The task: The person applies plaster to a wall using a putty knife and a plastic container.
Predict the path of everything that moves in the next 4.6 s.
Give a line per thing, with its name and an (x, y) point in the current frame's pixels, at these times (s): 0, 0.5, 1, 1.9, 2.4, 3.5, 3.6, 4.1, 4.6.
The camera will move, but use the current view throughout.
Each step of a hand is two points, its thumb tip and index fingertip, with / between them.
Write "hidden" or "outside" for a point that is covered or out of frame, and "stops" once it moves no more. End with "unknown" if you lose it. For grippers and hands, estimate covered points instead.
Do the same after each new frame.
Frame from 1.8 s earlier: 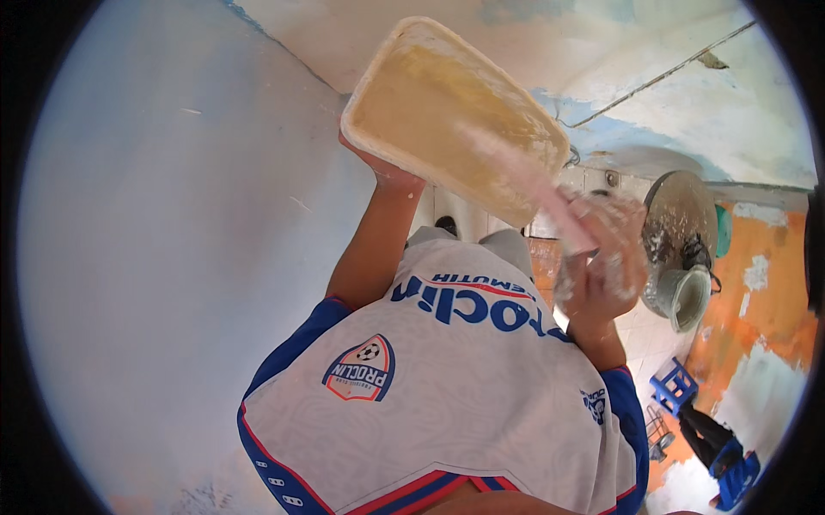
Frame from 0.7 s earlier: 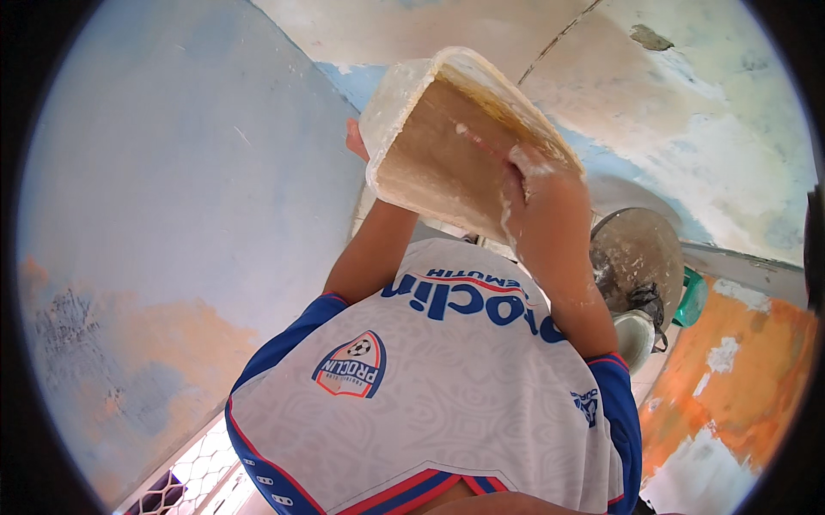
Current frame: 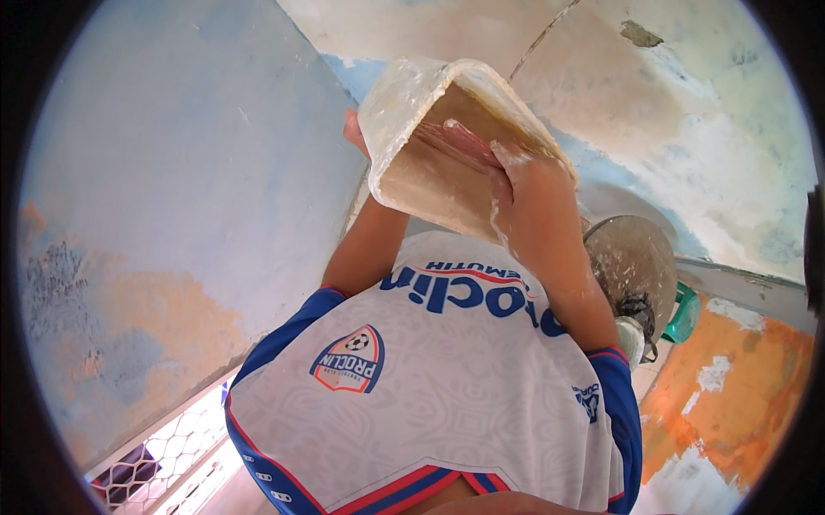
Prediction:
white plastic plaster container: (451, 148) (451, 136) (448, 97) (394, 45) (383, 53) (343, 74) (344, 71) (342, 47) (342, 54)
red putty scraper: (462, 145) (476, 147) (500, 107) (377, 52) (359, 46) (319, 60) (324, 59) (329, 61) (338, 77)
left hand: (338, 115)/(392, 85) (346, 119)/(401, 87) (354, 99)/(399, 62) (321, 41)/(365, 21) (323, 41)/(364, 26) (292, 45)/(328, 27) (291, 42)/(326, 25) (287, 22)/(313, 2) (290, 24)/(333, 7)
right hand: (495, 172)/(493, 153) (516, 178)/(516, 153) (518, 156)/(515, 139) (392, 78)/(398, 65) (364, 64)/(374, 55) (338, 65)/(341, 35) (344, 61)/(345, 33) (346, 66)/(348, 41) (354, 74)/(370, 55)

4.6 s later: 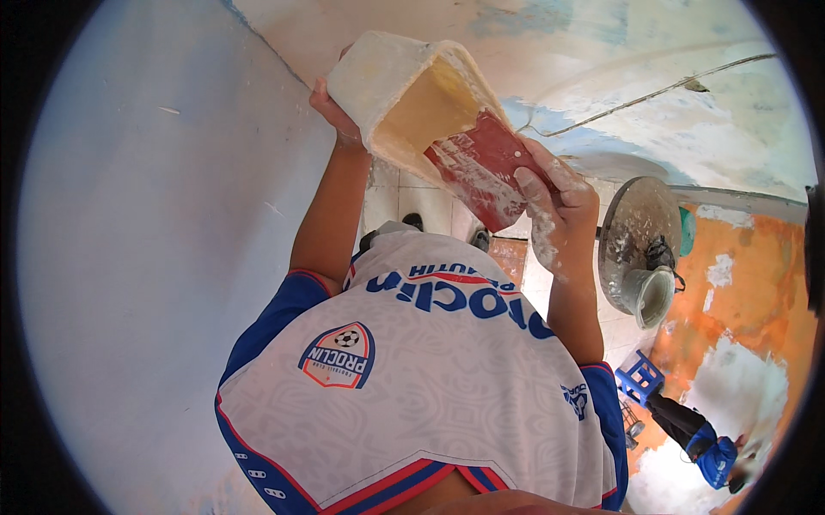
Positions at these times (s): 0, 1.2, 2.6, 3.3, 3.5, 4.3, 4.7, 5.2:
white plastic plaster container: (410, 108) (440, 132) (364, 142) (373, 142) (373, 153) (387, 163) (385, 162) (399, 174)
red putty scraper: (483, 170) (510, 147) hidden hidden outside hidden hidden hidden
left hand: (316, 74)/(369, 40) (368, 102)/(417, 85) (299, 153)/(328, 114) (311, 150)/(341, 117) (307, 158)/(335, 122) (323, 167)/(356, 134) (328, 170)/(358, 136) (334, 177)/(368, 139)
right hand: (519, 172)/(519, 139) (550, 147)/(535, 125) unknown

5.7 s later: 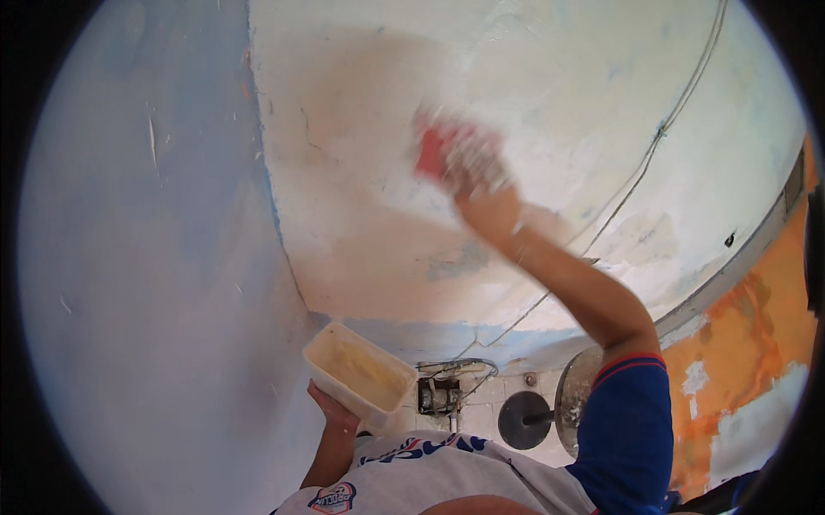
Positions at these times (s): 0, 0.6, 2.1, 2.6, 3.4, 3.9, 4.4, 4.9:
white plastic plaster container: (360, 372) (342, 370) (348, 350) (334, 338) (327, 344) (328, 345) (329, 347) (338, 347)
red putty scraper: (441, 148) (464, 146) (462, 148) (603, 2) (513, 101) (522, 38) (514, 46) (517, 78)
left hand: (314, 371)/(336, 348) (294, 368)/(319, 346) (306, 346)/(327, 324) (291, 342)/(318, 320) (282, 344)/(313, 324) (274, 351)/(308, 328) (283, 348)/(308, 329) (291, 342)/(314, 322)
right hand: (472, 159)/(463, 134) (502, 168)/(491, 146) (492, 156)/(484, 137) (614, 48)/(617, 25) (535, 146)/(529, 119) (528, 96)/(521, 66) (526, 97)/(518, 65) (513, 133)/(500, 98)

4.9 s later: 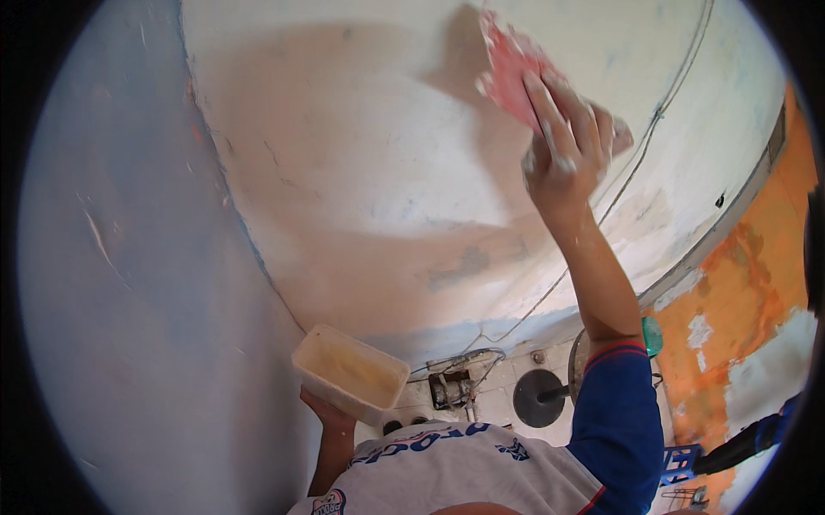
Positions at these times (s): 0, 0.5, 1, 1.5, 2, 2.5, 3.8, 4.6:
red putty scraper: (516, 75) (488, 112) (485, 115) (447, 151) (445, 153) (414, 225) (600, 46) (436, 187)
left hand: (302, 378)/(322, 352) (298, 382)/(317, 355) (290, 381)/(308, 352) (293, 377)/(312, 350) (292, 381)/(310, 353) (296, 382)/(314, 355) (298, 390)/(317, 363) (301, 395)/(317, 359)
right hand: (515, 136)/(500, 101) (511, 167)/(493, 133) (504, 168)/(483, 133) (480, 189)/(457, 158) (484, 184)/(475, 156) (453, 230)/(431, 215) (567, 71)/(569, 45) (477, 186)/(449, 170)

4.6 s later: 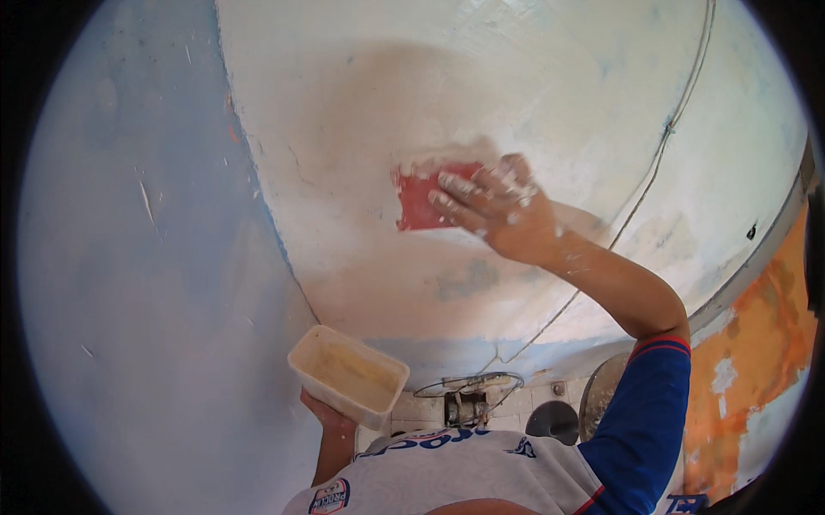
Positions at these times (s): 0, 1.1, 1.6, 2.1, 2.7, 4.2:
white plastic plaster container: (348, 376) (372, 378) (376, 375) (367, 381) (368, 378) (339, 369)
red putty scraper: (432, 196) (471, 104) (462, 183) (467, 197) (436, 230) (587, 57)
left hand: (302, 378)/(323, 349) (326, 383)/(343, 358) (334, 382)/(350, 356) (325, 387)/(343, 362) (322, 386)/(342, 362) (299, 372)/(321, 353)
right hand: (472, 197)/(444, 180) (499, 134)/(472, 109) (492, 191)/(467, 178) (500, 199)/(482, 183) (469, 206)/(450, 203) (590, 118)/(588, 86)

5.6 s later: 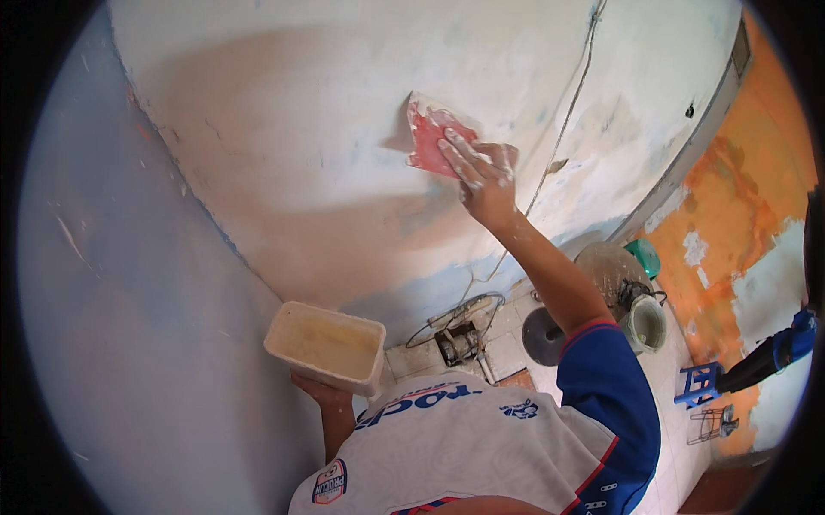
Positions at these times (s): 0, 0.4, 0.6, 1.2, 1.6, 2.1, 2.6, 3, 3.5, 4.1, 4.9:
white plastic plaster container: (325, 348) (333, 342) (334, 345) (331, 337) (330, 336) (337, 341) (340, 350) (365, 351) (402, 348) (443, 345) (439, 323)
red putty scraper: (437, 136) (439, 87) (432, 153) (455, 132) (420, 116) (448, 78) outside (473, 64) (446, 99) (465, 51) (438, 111)
left hand: (291, 365)/(306, 337) (296, 355)/(312, 328) (297, 360)/(315, 332) (294, 353)/(311, 323) (296, 355)/(310, 324) (301, 355)/(315, 325) (302, 367)/(316, 335) (327, 368)/(340, 330) (366, 375)/(369, 336) (408, 386)/(410, 345) (386, 341)/(402, 312)
right hand: (469, 161)/(446, 134) (465, 126)/(444, 94) (461, 175)/(442, 149) (478, 157)/(461, 126) (444, 145)/(427, 114) (474, 117)/(456, 87) (555, 15)/outside (496, 87)/(497, 64) (477, 109)/(467, 99) (494, 77)/(484, 63) (471, 107)/(458, 98)

